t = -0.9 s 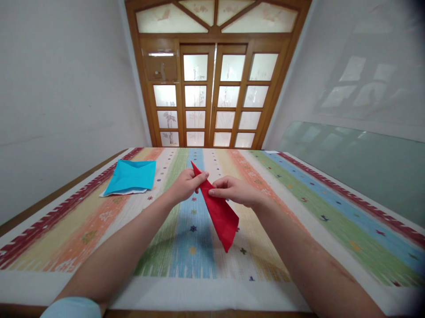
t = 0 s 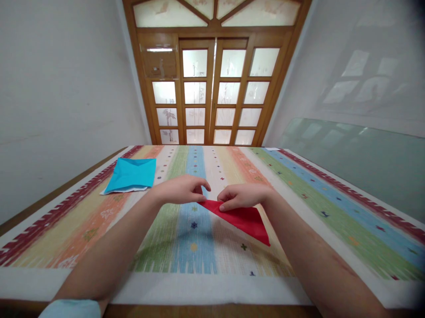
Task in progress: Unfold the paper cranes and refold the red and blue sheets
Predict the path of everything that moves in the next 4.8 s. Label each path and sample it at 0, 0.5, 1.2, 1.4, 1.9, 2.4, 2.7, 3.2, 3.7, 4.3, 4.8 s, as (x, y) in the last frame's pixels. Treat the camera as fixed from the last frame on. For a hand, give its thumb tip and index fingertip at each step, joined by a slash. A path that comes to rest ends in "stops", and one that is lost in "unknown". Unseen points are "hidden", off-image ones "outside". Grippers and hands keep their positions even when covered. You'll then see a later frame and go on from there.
folded red paper sheet: (239, 217) (225, 207) (216, 213) (216, 212) (210, 211) (209, 223) stops
left hand: (205, 200)/(210, 195) (204, 203)/(204, 201) (202, 212)/(205, 211) (203, 215)/(206, 213) (205, 211)/(205, 214) (199, 224)/(200, 227) (198, 219)/(196, 224) (196, 218)/(195, 221) (199, 228)/(201, 228) (198, 229)/(196, 228) (188, 222)/(183, 227)
right hand: (220, 210)/(229, 212) (222, 196)/(215, 191) (220, 215)/(216, 215) (219, 214)/(216, 216) (215, 210)/(217, 213) (214, 221)/(218, 223) (212, 219)/(217, 221) (208, 216)/(214, 219) stops

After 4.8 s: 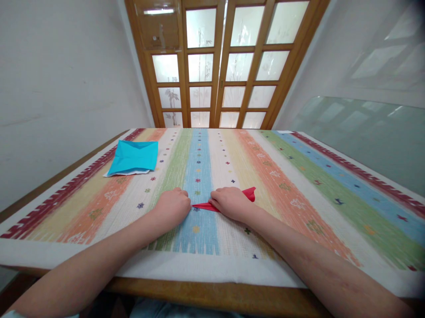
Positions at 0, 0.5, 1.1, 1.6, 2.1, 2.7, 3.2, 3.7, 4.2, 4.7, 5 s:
folded red paper sheet: (210, 207) (210, 206) (210, 201) (230, 242) (225, 241) (222, 240) (217, 240) (218, 242) (218, 240) (215, 240) (216, 236)
left hand: (191, 205)/(187, 210) (199, 205)/(198, 207) (200, 199)/(202, 200) (206, 197)/(205, 190) (200, 186)/(202, 191) (198, 185)/(201, 192) (199, 185)/(199, 195) (196, 182)/(198, 191) (197, 182)/(199, 192) (192, 180)/(196, 192) (208, 195)/(203, 205)
right hand: (210, 201)/(217, 203) (210, 201)/(217, 203) (212, 200)/(219, 205) (210, 208)/(209, 210) (207, 207)/(206, 212) (206, 208)/(203, 213) (205, 212)/(204, 218) (205, 213)/(206, 219) (205, 211)/(205, 217) (203, 213)/(205, 219) (204, 209)/(207, 216)

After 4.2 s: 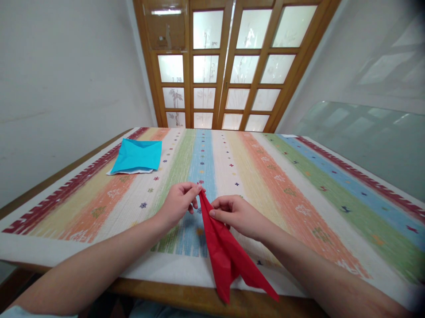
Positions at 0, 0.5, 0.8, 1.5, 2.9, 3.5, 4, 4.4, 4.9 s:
folded red paper sheet: (222, 245) (219, 244) (220, 240) (217, 234) (220, 183) (219, 194) (215, 213) (211, 212) (210, 209)
left hand: (202, 184)/(203, 193) (197, 182)/(201, 194) (213, 198)/(207, 208) (207, 191)/(202, 203) (196, 190)/(197, 190) (204, 216)/(215, 202) (203, 220)/(207, 210) (205, 218)/(204, 215) (205, 209)/(199, 214)
right hand: (209, 214)/(209, 220) (208, 216)/(209, 222) (209, 212)/(212, 219) (207, 217)/(209, 220) (238, 182)/(233, 182) (224, 198)/(217, 196) (223, 210)/(211, 207) (225, 214)/(222, 215) (223, 212)/(222, 216)

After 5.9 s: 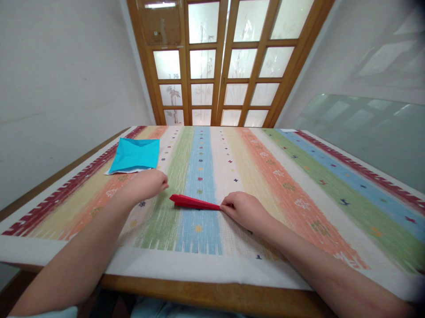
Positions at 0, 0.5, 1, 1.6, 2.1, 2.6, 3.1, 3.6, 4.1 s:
folded red paper sheet: (196, 203) (212, 207) (214, 209) (196, 221) (206, 211) (212, 200) (245, 210) (218, 204) (217, 205)
left hand: (167, 184)/(162, 190) (209, 208)/(204, 209) (211, 208)/(204, 213) (208, 209)/(211, 213) (216, 185)/(211, 177) (217, 181)/(216, 181) (212, 194)/(210, 191) (207, 206)/(204, 209) (206, 204)/(205, 206)
right hand: (224, 207)/(224, 212) (222, 206)/(223, 211) (230, 209)/(227, 211) (228, 202)/(224, 202) (219, 191)/(219, 188) (214, 189)/(217, 186) (234, 207)/(228, 202) (223, 203)/(223, 205) (217, 201)/(216, 205)

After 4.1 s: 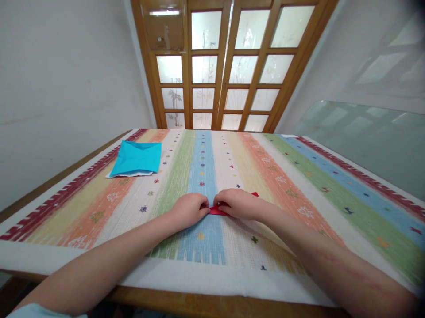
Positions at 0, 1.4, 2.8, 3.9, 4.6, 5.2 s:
folded red paper sheet: (219, 211) (216, 212) (215, 213) (215, 213) (217, 212) (255, 212)
left hand: (208, 210)/(207, 212) (205, 214)/(204, 217) (196, 212)/(197, 212) (205, 229)/(210, 215) (209, 234)/(217, 215) (210, 234)/(217, 216)
right hand: (219, 208)/(218, 211) (225, 222)/(217, 215) (225, 220)/(217, 216) (224, 220)/(217, 216) (225, 221)/(217, 216) (222, 224)/(216, 208)

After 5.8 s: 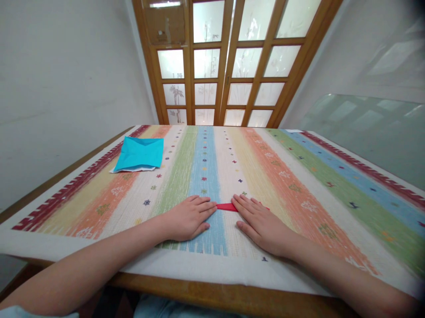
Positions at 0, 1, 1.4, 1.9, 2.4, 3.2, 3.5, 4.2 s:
folded red paper sheet: (229, 208) (225, 207) (223, 206) (249, 248) (245, 263) (254, 261) (254, 260) (248, 245)
left hand: (211, 227)/(219, 210) (213, 207)/(213, 210) (216, 207)/(220, 205) (226, 206)/(219, 221) (222, 203)/(215, 220) (211, 189)/(203, 208) (213, 191)/(205, 211) (222, 201)/(206, 219)
right hand: (237, 224)/(232, 202) (231, 208)/(225, 208) (229, 207)/(230, 213) (225, 215)/(225, 225) (220, 220)/(220, 238) (220, 219)/(223, 239) (219, 215)/(222, 234) (224, 232)/(229, 243)

